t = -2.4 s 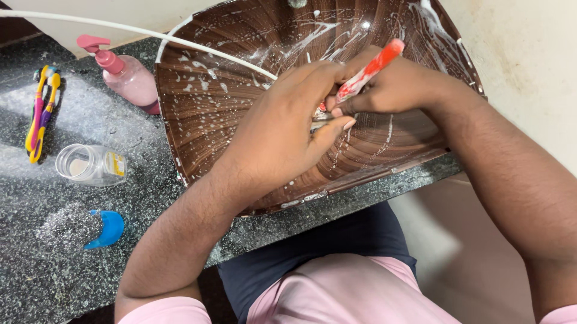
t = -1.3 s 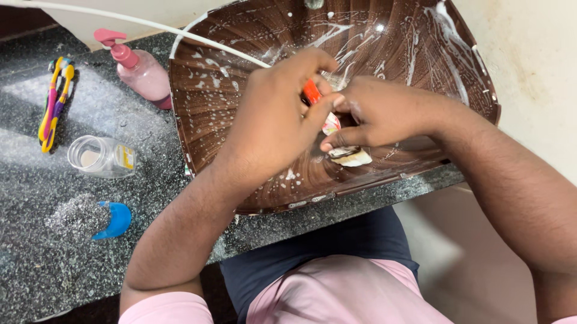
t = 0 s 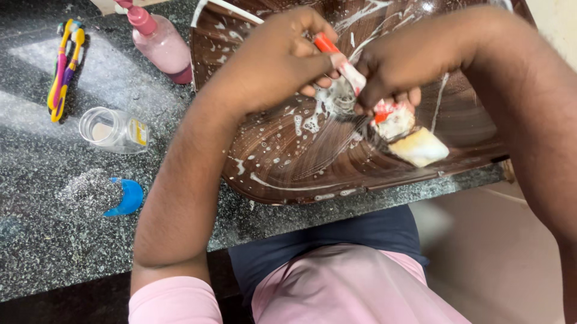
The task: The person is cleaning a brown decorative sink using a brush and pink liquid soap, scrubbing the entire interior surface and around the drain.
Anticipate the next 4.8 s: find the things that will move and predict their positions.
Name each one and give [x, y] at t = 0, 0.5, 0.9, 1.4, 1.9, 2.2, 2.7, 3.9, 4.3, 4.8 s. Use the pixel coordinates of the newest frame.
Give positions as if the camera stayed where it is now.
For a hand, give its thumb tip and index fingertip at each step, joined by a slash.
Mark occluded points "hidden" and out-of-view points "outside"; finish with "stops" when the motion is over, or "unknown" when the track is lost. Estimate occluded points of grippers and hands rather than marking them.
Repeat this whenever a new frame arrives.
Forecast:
red-handled paintbrush: [371, 97] [295, 102] [310, 115] [354, 103] [410, 82] [363, 118] [310, 99] [382, 105] [359, 113] [320, 99]
thin white hose: [230, 9] [241, 12] [255, 16] [260, 18] [258, 11] [250, 11] hidden [258, 12] hidden hidden
left hand: [335, 56]/[330, 46] [321, 62]/[321, 17] [314, 74]/[318, 30] [330, 80]/[337, 29] [329, 115]/[350, 56] [321, 93]/[315, 73] [327, 46]/[328, 17] [315, 78]/[317, 73] [322, 60]/[302, 58] [314, 13]/[286, 26]
right hand: [357, 108]/[363, 113] [290, 96]/[290, 110] [299, 112]/[304, 128] [338, 110]/[354, 121] [404, 91]/[421, 100] [360, 118]/[375, 123] [298, 109]/[299, 113] [368, 113]/[384, 108] [349, 115]/[366, 107] [305, 106]/[329, 107]

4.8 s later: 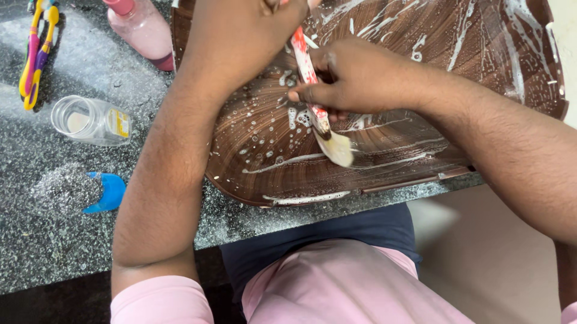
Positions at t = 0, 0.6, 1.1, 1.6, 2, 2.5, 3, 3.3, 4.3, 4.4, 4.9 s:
red-handled paintbrush: [313, 95] [318, 70] [333, 57] [334, 46] [355, 14] [342, 76] [339, 88] [348, 47] [345, 26] [351, 26] [372, 26]
thin white hose: hidden hidden outside outside outside outside outside [190, 1] outside outside outside
left hand: [306, 1]/[276, 15] [318, 22]/[306, 15] [327, 48]/[326, 6] [329, 31]/[308, 13] [335, 18]/[298, 21] [292, 114]/[299, 94] [298, 126]/[309, 103] [329, 70]/[325, 57] [348, 51]/outside [354, 55]/outside [345, 71]/outside
right hand: [297, 102]/[323, 103] [311, 77]/[320, 68] [334, 65]/[337, 53] [331, 48]/[344, 14] [347, 30]/[358, 15] [346, 92]/[350, 90] [335, 101]/[344, 91] [338, 80]/[345, 62] [324, 47]/outside [324, 51]/outside [361, 46]/[370, 1]

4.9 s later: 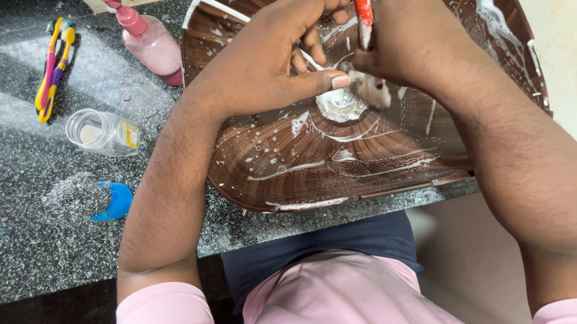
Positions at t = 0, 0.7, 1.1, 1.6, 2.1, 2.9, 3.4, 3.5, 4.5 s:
red-handled paintbrush: [366, 45] [366, 34] [334, 57] [359, 49] [351, 51] [337, 56] [369, 27] [355, 37] [390, 10]
thin white hose: [219, 6] [205, 11] [213, 12] [213, 11] [216, 12] [208, 9] [207, 7] [205, 7] [212, 2]
left hand: [341, 85]/[343, 17] [343, 90]/[352, 12] [344, 72]/[330, 18] [334, 68]/[323, 16] [342, 64]/[315, 37] [335, 74]/[334, 36] [339, 67]/[341, 22] [334, 61]/[332, 23] [316, 66]/[306, 37]
right hand: [356, 63]/[363, 23] [354, 49]/[361, 33] [331, 68]/[333, 56] [358, 55]/[365, 35] unknown

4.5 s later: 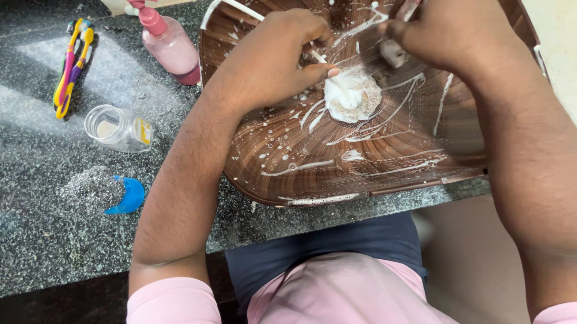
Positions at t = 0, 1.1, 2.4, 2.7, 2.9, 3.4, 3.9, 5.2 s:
red-handled paintbrush: [401, 20] [380, 29] [386, 24] [386, 24] [385, 23] [384, 25] [395, 15] [381, 25]
pink soap pump bottle: [170, 47] [176, 50] [190, 13] [206, 16] [240, 29] [273, 46] [266, 50] [265, 54]
thin white hose: [236, 5] [298, 52] stops
left hand: [330, 69]/[322, 41] [165, 53]/[126, 23] outside outside outside [310, 7]/outside outside [295, 4]/outside
right hand: [394, 21]/[404, 13] [370, 38]/[378, 16] [373, 39]/[382, 22] [370, 40]/[377, 21] [369, 38]/[379, 24] [367, 37]/[378, 21] [376, 20]/[389, 5] [374, 34]/[383, 26]

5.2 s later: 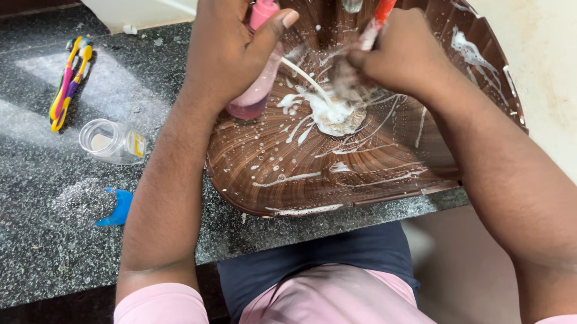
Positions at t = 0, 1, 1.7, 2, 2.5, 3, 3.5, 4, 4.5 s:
red-handled paintbrush: [367, 40] [372, 38] [349, 48] [369, 44] [347, 53] [350, 64] [361, 58] [325, 61] [335, 55]
left hand: [285, 22]/[267, 3] [287, 27]/[272, 7] [288, 30]/[274, 13] [291, 29]/[274, 18] [290, 29]/[275, 12] [294, 28]/[275, 12] [288, 28]/[272, 10] [293, 26]/[275, 9] [288, 27]/[272, 15]
right hand: [360, 49]/[368, 42] [358, 48]/[366, 37] [344, 63]/[349, 58] [363, 59]/[376, 40] [343, 64]/[353, 61] [339, 75]/[352, 75] [353, 64]/[357, 58] [311, 70]/[312, 66] [326, 77]/[330, 68]

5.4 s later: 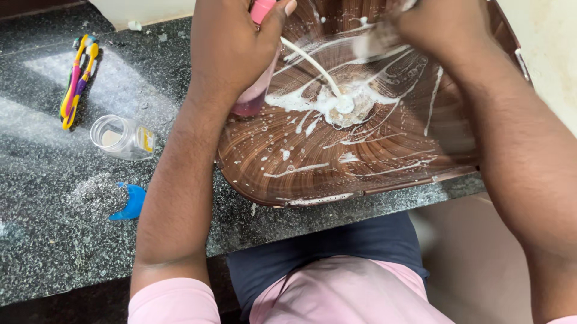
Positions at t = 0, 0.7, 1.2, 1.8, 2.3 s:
red-handled paintbrush: [395, 20] [364, 39] [341, 49] [348, 36] [390, 8]
left hand: [284, 9]/[271, 2] outside/[248, 7] outside [277, 0]/outside [276, 3]/outside
right hand: [388, 17]/[390, 28] [356, 51]/[362, 50] [330, 56]/[331, 44] [340, 49]/[340, 36] [385, 13]/[374, 17]

